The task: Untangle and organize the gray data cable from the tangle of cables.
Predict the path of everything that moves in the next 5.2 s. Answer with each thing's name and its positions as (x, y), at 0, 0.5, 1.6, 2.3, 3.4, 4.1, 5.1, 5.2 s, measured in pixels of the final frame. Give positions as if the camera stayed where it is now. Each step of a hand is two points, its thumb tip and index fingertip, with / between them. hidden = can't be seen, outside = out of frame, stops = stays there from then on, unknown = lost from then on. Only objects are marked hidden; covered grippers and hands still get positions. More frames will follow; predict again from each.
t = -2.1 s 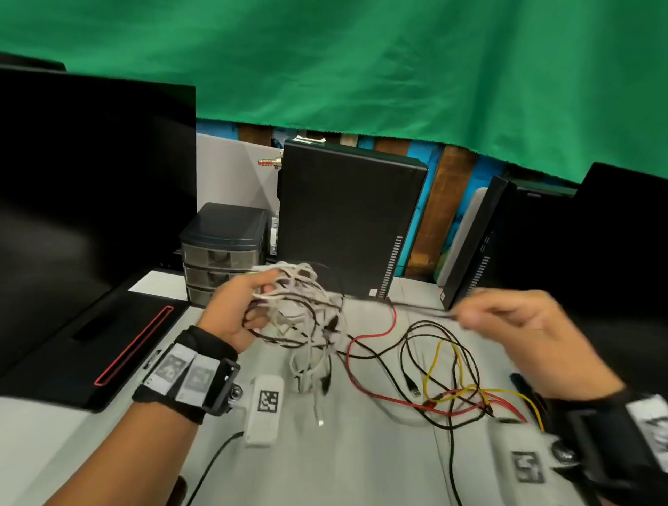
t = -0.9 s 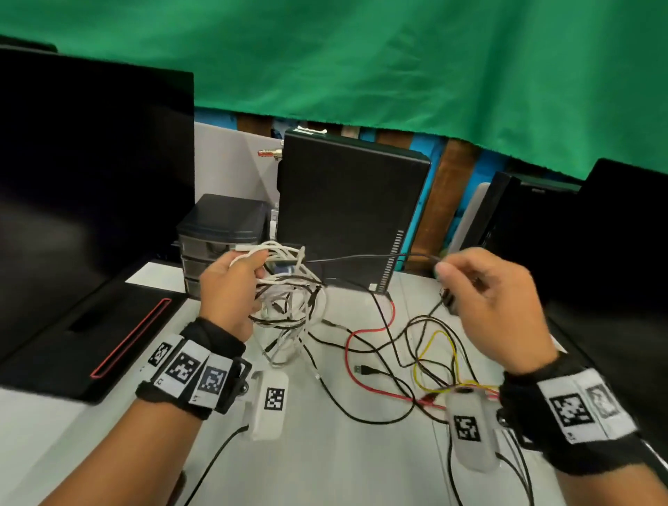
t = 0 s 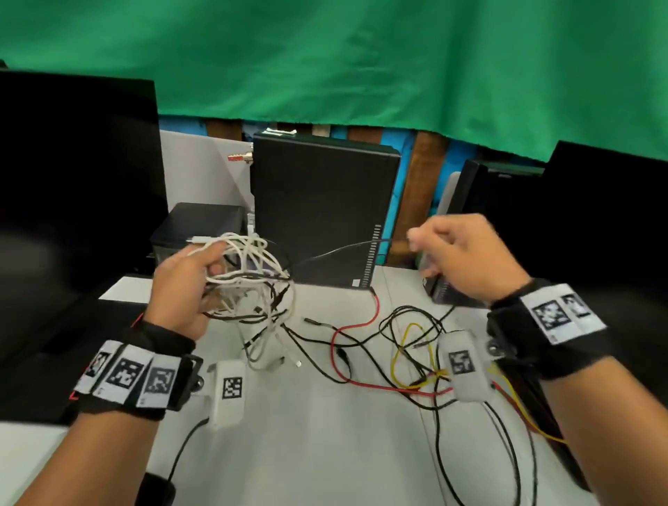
bundle of white cables: (250, 280) (257, 270) (309, 304) (301, 299) (273, 317) (272, 312) (220, 266) (236, 267)
thin dark cable: (350, 247) (331, 278) (351, 287) (325, 307) (315, 327) (318, 321) (333, 298) (329, 301)
left hand: (219, 243)/(221, 252) (225, 231)/(224, 249) (291, 263)/(298, 272) (269, 269)/(268, 291) (250, 290)/(261, 286) (232, 268)/(264, 283) (199, 256)/(193, 253) (207, 254)/(201, 253)
right hand: (405, 228)/(408, 252) (380, 249)/(389, 239) (360, 261)/(353, 269) (354, 305)/(349, 304) (347, 335)/(361, 345) (360, 334)/(365, 354) (410, 318)/(417, 329) (406, 330)/(418, 343)

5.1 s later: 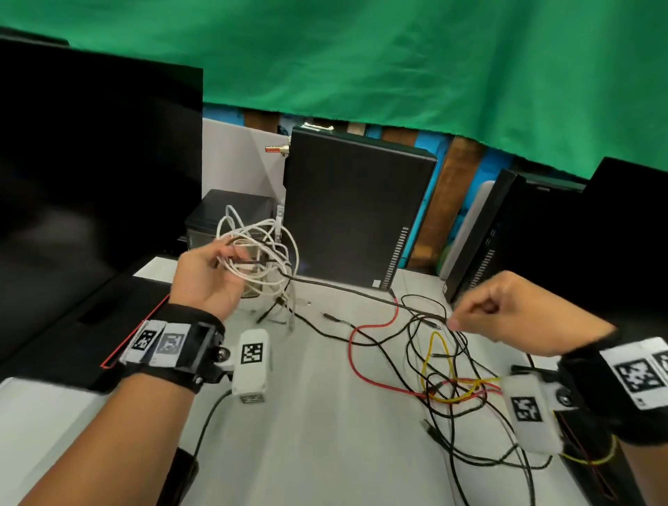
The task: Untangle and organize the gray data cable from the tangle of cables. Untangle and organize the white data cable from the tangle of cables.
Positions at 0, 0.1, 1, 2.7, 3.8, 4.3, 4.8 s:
bundle of white cables: (256, 254) (271, 256) (324, 299) (289, 291) (320, 289) (320, 289) (348, 254)
thin dark cable: (365, 295) (360, 297) (353, 346) (334, 291) (486, 236) (489, 344) hidden
left hand: (237, 242)/(231, 238) (244, 241)/(240, 238) (337, 256)/(336, 252) (288, 278)/(289, 275) (311, 275)/(314, 277) (315, 262)/(323, 260) (361, 206)/(337, 225)
right hand: (442, 322)/(448, 334) (436, 334)/(447, 348) (329, 290)/(328, 287) (539, 167)/(539, 169) (576, 181)/(559, 194) (476, 290)/(484, 295) (374, 255)/(361, 225)

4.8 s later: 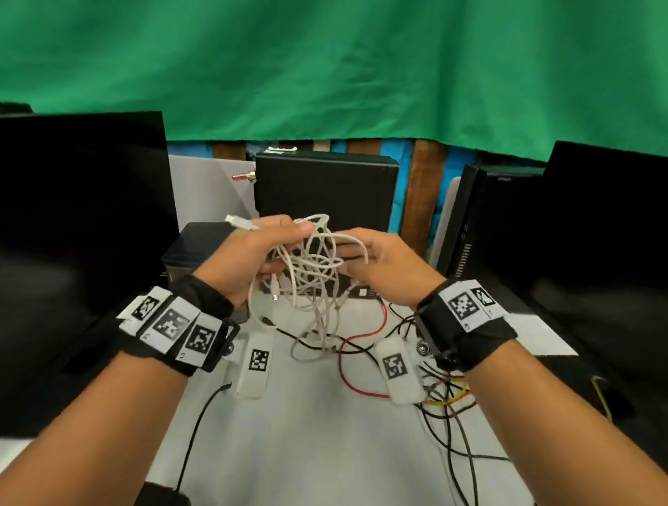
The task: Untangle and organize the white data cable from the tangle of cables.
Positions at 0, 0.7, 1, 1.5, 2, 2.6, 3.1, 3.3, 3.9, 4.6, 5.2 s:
bundle of white cables: (311, 271) (273, 334) (279, 350) (280, 360) (290, 353) (292, 326) (276, 310) (274, 311) (225, 288) (242, 286) (245, 272)
gray data cable: hidden hidden hidden hidden hidden hidden hidden hidden (358, 277) (300, 283) (313, 285)
left hand: (314, 224)/(292, 246) (277, 260)/(303, 287) (284, 313)/(297, 310) (316, 324)/(303, 316) (300, 332)/(310, 316) (272, 293)/(287, 307) (269, 263)/(279, 292) (270, 267)/(281, 290) (182, 259)/(200, 280) (207, 236)/(233, 248) (196, 235)/(213, 253)
right hand: (340, 267)/(323, 240) (290, 306)/(279, 299) (308, 326)/(299, 329) (291, 330)/(294, 327) (327, 331)/(318, 325) (348, 307)/(337, 311) (296, 296)/(299, 309) (300, 323)/(301, 318) (428, 259)/(432, 238) (320, 253)/(338, 232) (253, 339)/(276, 344)

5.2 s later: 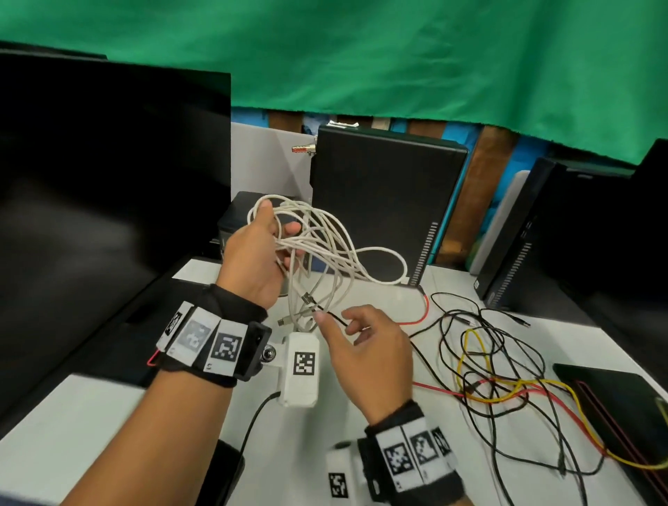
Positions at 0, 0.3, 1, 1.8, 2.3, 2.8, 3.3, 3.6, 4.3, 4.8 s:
bundle of white cables: (313, 245) (276, 234) (256, 231) (266, 243) (261, 224) (256, 230) (241, 222) (225, 224) (215, 211) (188, 201)
gray data cable: (381, 266) (343, 283) (326, 323) (355, 351) (410, 297) (443, 312) (447, 348) (431, 383) (397, 315) (361, 347)
left hand: (268, 202)/(285, 222) (214, 203)/(233, 215) (203, 173)/(221, 207) (227, 179)/(237, 211) (223, 190)/(236, 206) (208, 193)/(221, 206) (160, 186)/(165, 194) (151, 182)/(164, 192) (167, 160)/(181, 182) (133, 157)/(138, 184)
right hand: (319, 313)/(336, 321) (353, 305)/(343, 314) (358, 347)/(340, 334) (350, 242)/(342, 254) (447, 202)/(436, 232) (453, 184)/(446, 204) (550, 205)/(538, 218) (558, 234)/(549, 243) (286, 331)/(282, 296) (348, 282)/(344, 273)

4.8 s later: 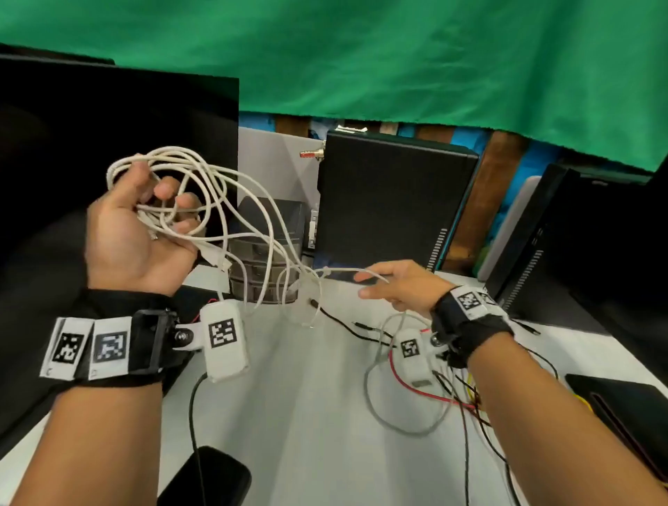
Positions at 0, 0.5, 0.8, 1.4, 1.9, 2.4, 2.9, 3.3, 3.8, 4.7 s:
bundle of white cables: (198, 209) (234, 224) (306, 242) (318, 253) (311, 235) (291, 233) (260, 246) (297, 233) (316, 237) (247, 239)
gray data cable: (376, 360) (433, 419) (412, 418) stops
white data cable: hidden hidden hidden (398, 236) (482, 180) (540, 177) (558, 209) (500, 276) (366, 298) (582, 256)
left hand: (143, 163)/(149, 191) (200, 178)/(206, 200) (287, 196)/(296, 219) (301, 197)/(315, 219) (263, 205)/(279, 232) (247, 218)/(260, 242) (217, 210)/(229, 233) (259, 186)/(275, 216) (278, 190)/(293, 218) (215, 190)/(226, 213)
right hand: (358, 290)/(354, 280) (569, 241)/(570, 249) (497, 246)/(504, 242) (402, 244)/(402, 252) (538, 176)/(537, 184) (653, 177)/(655, 175) (644, 199)/(637, 208) (555, 311)/(552, 306) (355, 300)/(356, 310) (629, 226)/(618, 227)

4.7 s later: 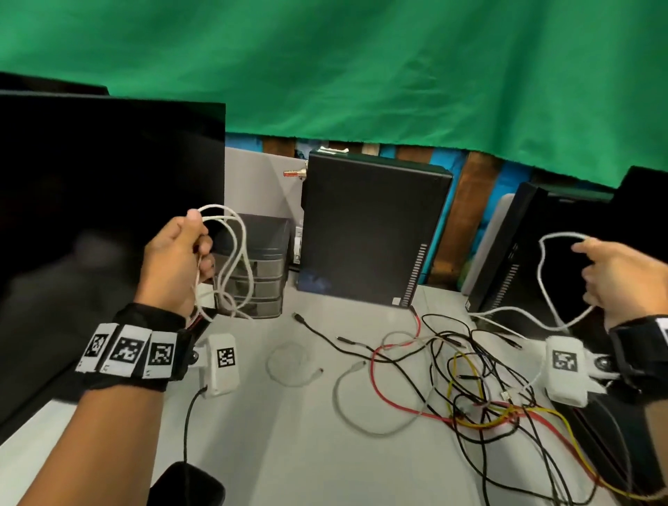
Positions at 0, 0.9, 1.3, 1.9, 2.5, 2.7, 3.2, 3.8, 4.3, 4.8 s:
bundle of white cables: (224, 256) (394, 263) (388, 266) (381, 254) (277, 252) (308, 235) (482, 190) (423, 283) (435, 291) outside
white data cable: (543, 271) (505, 208) (507, 228) (503, 238) (632, 206) (636, 255) (580, 376) stops
left hand: (194, 210)/(204, 231) (408, 249)/(409, 240) (407, 247)/(410, 229) (381, 225)/(377, 231) (259, 227)/(250, 239) (295, 219)/(291, 235) (486, 149)/(472, 171) (376, 259)/(376, 287) (408, 285)/(401, 314) (397, 310)/(397, 335)
right hand: (588, 242)/(579, 244) (486, 198)/(483, 217) (514, 220)/(516, 239) (532, 231)/(533, 251) outside outside (496, 172)/(483, 174) (507, 303)/(504, 295) (467, 287)/(466, 310) outside

